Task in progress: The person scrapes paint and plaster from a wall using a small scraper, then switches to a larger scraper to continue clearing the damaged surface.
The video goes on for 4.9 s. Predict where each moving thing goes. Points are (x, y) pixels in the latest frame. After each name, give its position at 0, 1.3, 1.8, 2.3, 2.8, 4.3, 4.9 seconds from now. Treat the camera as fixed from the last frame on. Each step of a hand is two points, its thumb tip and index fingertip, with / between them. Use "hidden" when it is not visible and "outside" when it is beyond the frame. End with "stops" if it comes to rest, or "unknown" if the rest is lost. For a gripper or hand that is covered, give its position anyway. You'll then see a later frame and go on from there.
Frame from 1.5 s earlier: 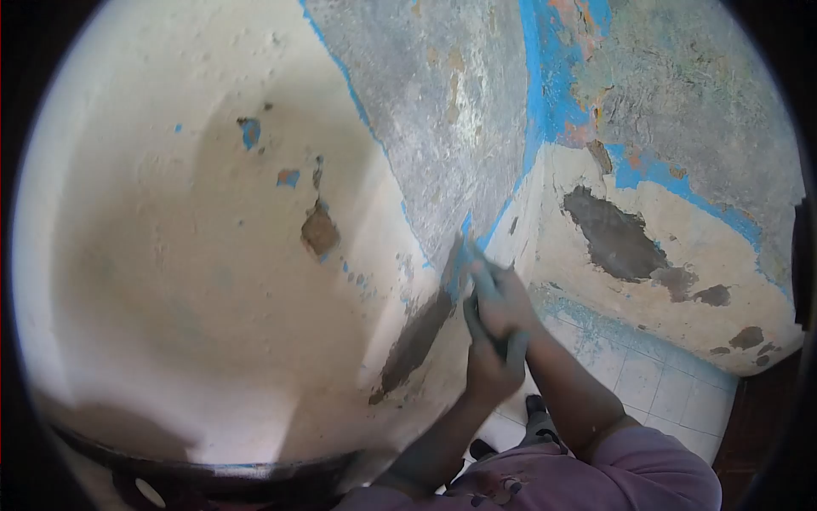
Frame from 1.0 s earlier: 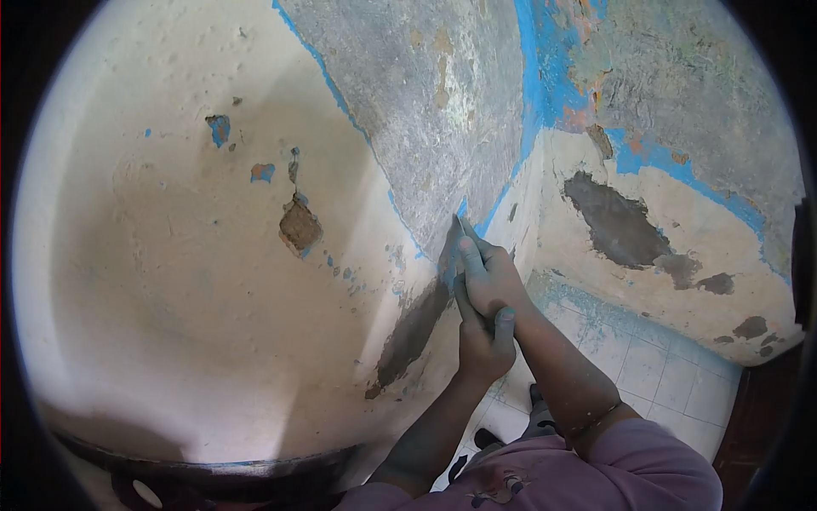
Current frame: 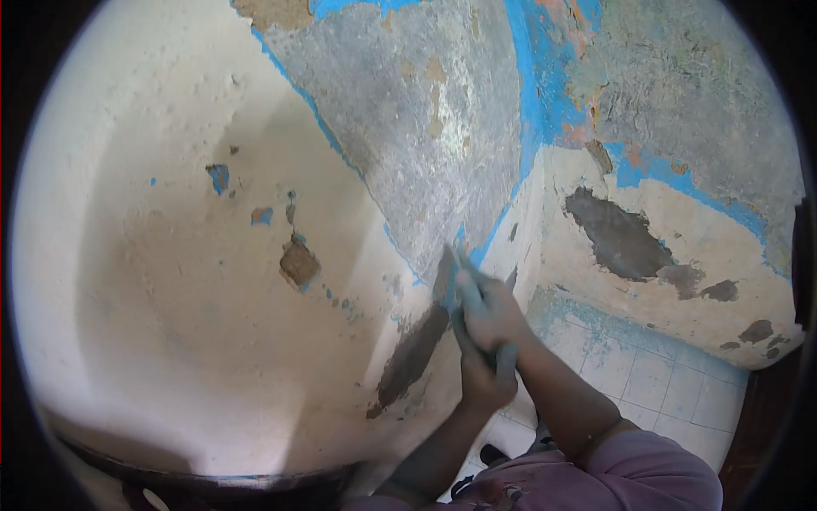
metal paint scraper with green handle: (466, 286) (476, 282) (472, 265) (476, 278) (501, 316) (487, 257) (490, 265)
left hand: (508, 337)/(458, 300) (508, 327)/(476, 293) (500, 312)/(478, 287) (498, 314)/(481, 289) (535, 360)/(485, 331) (504, 277)/(493, 277) (521, 278)/(505, 277)
right hand: (458, 275)/(463, 244) (468, 262)/(466, 241) (464, 252)/(467, 235) (466, 259)/(470, 241) (500, 322)/(489, 319) (480, 243)/(478, 260) (482, 252)/(488, 269)

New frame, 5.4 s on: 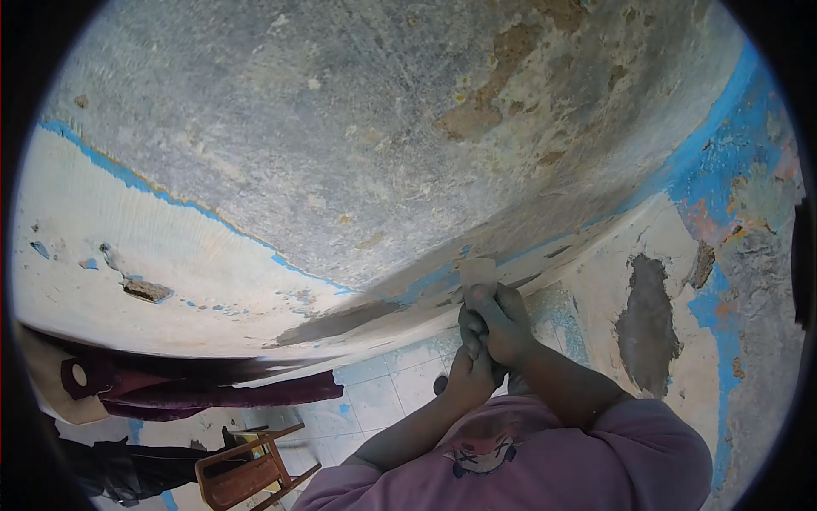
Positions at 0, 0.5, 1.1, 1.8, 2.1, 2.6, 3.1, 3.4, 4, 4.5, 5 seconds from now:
metal paint scraper with green handle: (479, 295) (478, 300) (481, 296) (476, 290) (477, 295) (479, 278) (482, 283) (482, 287) (480, 289) (485, 287) (449, 352)
left hand: (485, 341)/(496, 334) (469, 333)/(497, 355) (481, 339)/(500, 347) (477, 335)/(495, 344) (474, 336)/(493, 347) (480, 332)/(493, 344) (472, 326)/(492, 337) (476, 332)/(497, 346) (478, 336)/(495, 351) (482, 331)/(499, 341) (441, 392)/(441, 363)
right hand: (478, 286)/(475, 316) (478, 292)/(464, 315) (482, 293)/(461, 308) (477, 286)/(466, 311) (476, 294)/(464, 312) (473, 279)/(470, 306) (479, 271)/(462, 292) (479, 283)/(463, 305) (478, 283)/(467, 311) (482, 283)/(468, 303) (445, 363)/(438, 336)

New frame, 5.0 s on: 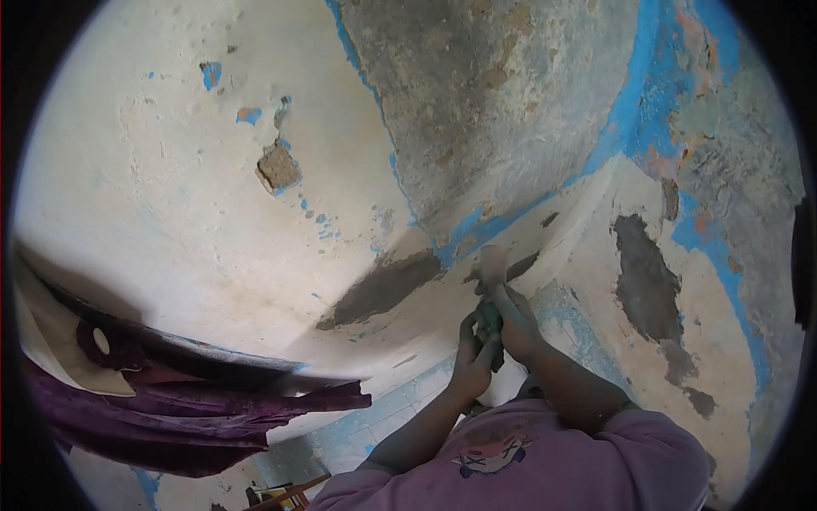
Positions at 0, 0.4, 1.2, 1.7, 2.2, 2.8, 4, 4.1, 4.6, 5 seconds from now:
metal paint scraper with green handle: (492, 291) (468, 296) (460, 283) (452, 261) (450, 267) (455, 271) (456, 281) (449, 264) (450, 265) (453, 271)
left hand: (493, 334)/(485, 312) (464, 331)/(483, 325) (486, 326)/(478, 310) (465, 315)/(478, 311) (468, 311)/(480, 309) (456, 309)/(482, 321) stops
right hand: (493, 291)/(479, 279) (463, 278)/(452, 299) (454, 271)/(448, 295) (440, 250)/(440, 280) (445, 255)/(443, 286) (450, 258)/(447, 286) (448, 264)/(446, 292) (442, 252)/(440, 282) stops

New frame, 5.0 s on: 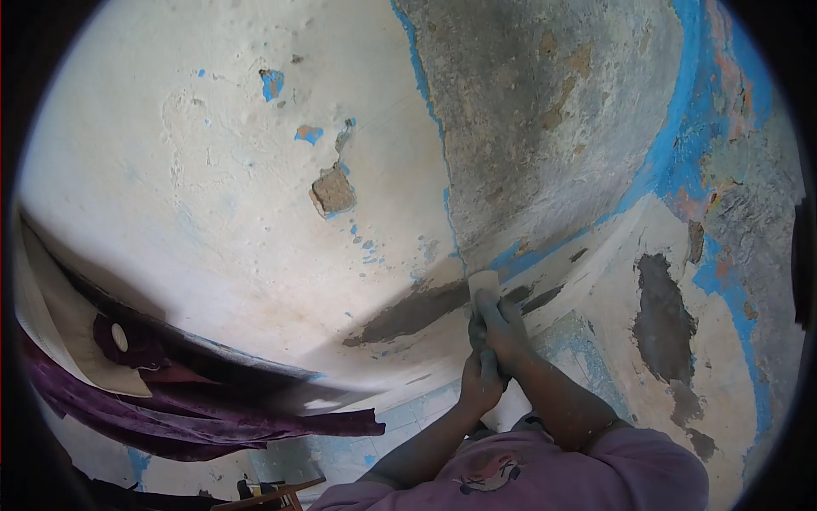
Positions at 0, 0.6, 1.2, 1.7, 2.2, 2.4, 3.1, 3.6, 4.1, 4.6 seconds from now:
metal paint scraper with green handle: (485, 303) (493, 287) (488, 318) (467, 312) (479, 312) (480, 298) (477, 307) stops
left hand: (486, 341)/(503, 345) (491, 339)/(498, 335) (476, 355)/(486, 351) (454, 349)/(466, 342) (459, 338)/(475, 346) (456, 328)/(472, 328) (459, 341)/(478, 347) (468, 344)/(481, 358) (473, 338)/(486, 351) (489, 369)/(498, 358)
right hand: (480, 288)/(471, 315) (497, 281)/(480, 298) (485, 329)/(491, 294) (470, 302)/(472, 281) (479, 304)/(490, 281) (479, 293)/(493, 272) (478, 303)/(489, 281) (472, 300)/(485, 279) (478, 294)/(497, 271) (480, 298)/(492, 278)

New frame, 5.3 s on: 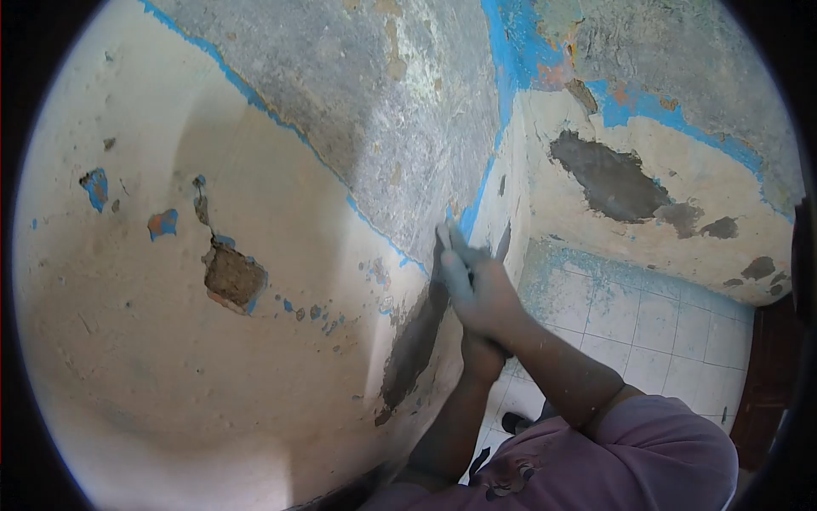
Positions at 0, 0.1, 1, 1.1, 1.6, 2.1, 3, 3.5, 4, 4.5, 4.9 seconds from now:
metal paint scraper with green handle: (458, 268) (458, 274) (461, 281) (462, 279) (461, 281) (464, 252) (459, 305) (471, 292) (461, 292) (469, 277) (466, 284)
left hand: (511, 328)/(509, 322) (515, 337)/(510, 326) (526, 324)/(519, 314) (511, 322)/(514, 321) (518, 322)/(518, 316) (467, 295)/(492, 301) (496, 360)/(467, 317) (523, 329)/(478, 307) (518, 329)/(461, 318) (531, 318)/(474, 297) (535, 317)/(462, 279)
right hand: (449, 263)/(448, 250) (450, 269)/(449, 248) (453, 274)/(451, 251) (452, 268)/(448, 245) (453, 278)/(452, 249) (450, 249)/(452, 228) (468, 283)/(447, 284) (454, 244)/(446, 274) (453, 257)/(449, 290) (460, 248)/(457, 277) (458, 257)/(460, 289)

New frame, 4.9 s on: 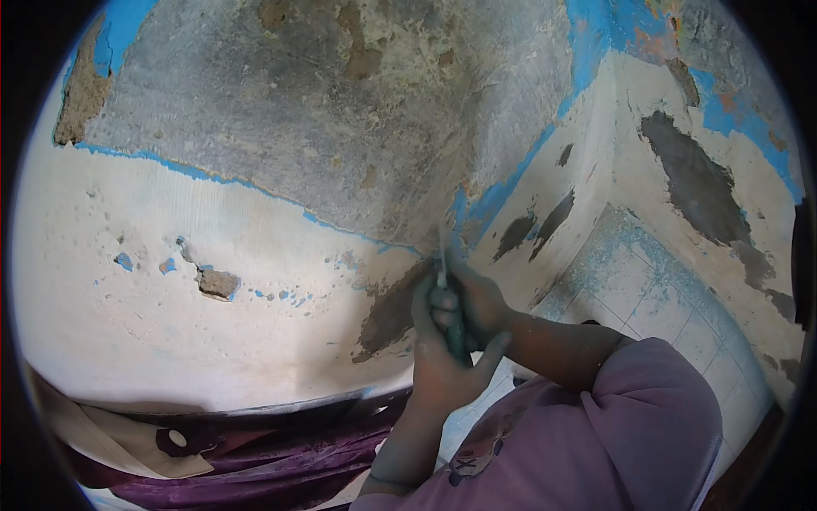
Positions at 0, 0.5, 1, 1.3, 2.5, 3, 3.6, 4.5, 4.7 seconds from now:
metal paint scraper with green handle: (444, 281) (451, 262) (451, 268) (456, 265) (441, 288) (442, 277) (439, 292) (478, 321) (468, 292)
left hand: (499, 337)/(436, 279) (499, 329)/(445, 277) (504, 320)/(455, 269) (504, 320)/(457, 275) (449, 333)/(448, 297) (446, 328)/(442, 295) (443, 332)/(434, 295) (472, 328)/(512, 330) (461, 300)/(494, 292)
right hand: (453, 247)/(441, 282) (459, 234)/(450, 266) (457, 235)/(449, 268) (464, 229)/(451, 262) (449, 297)/(430, 304) (452, 278)/(433, 294) (450, 282)/(435, 302) (485, 353)/(484, 342) (475, 318)/(480, 316)

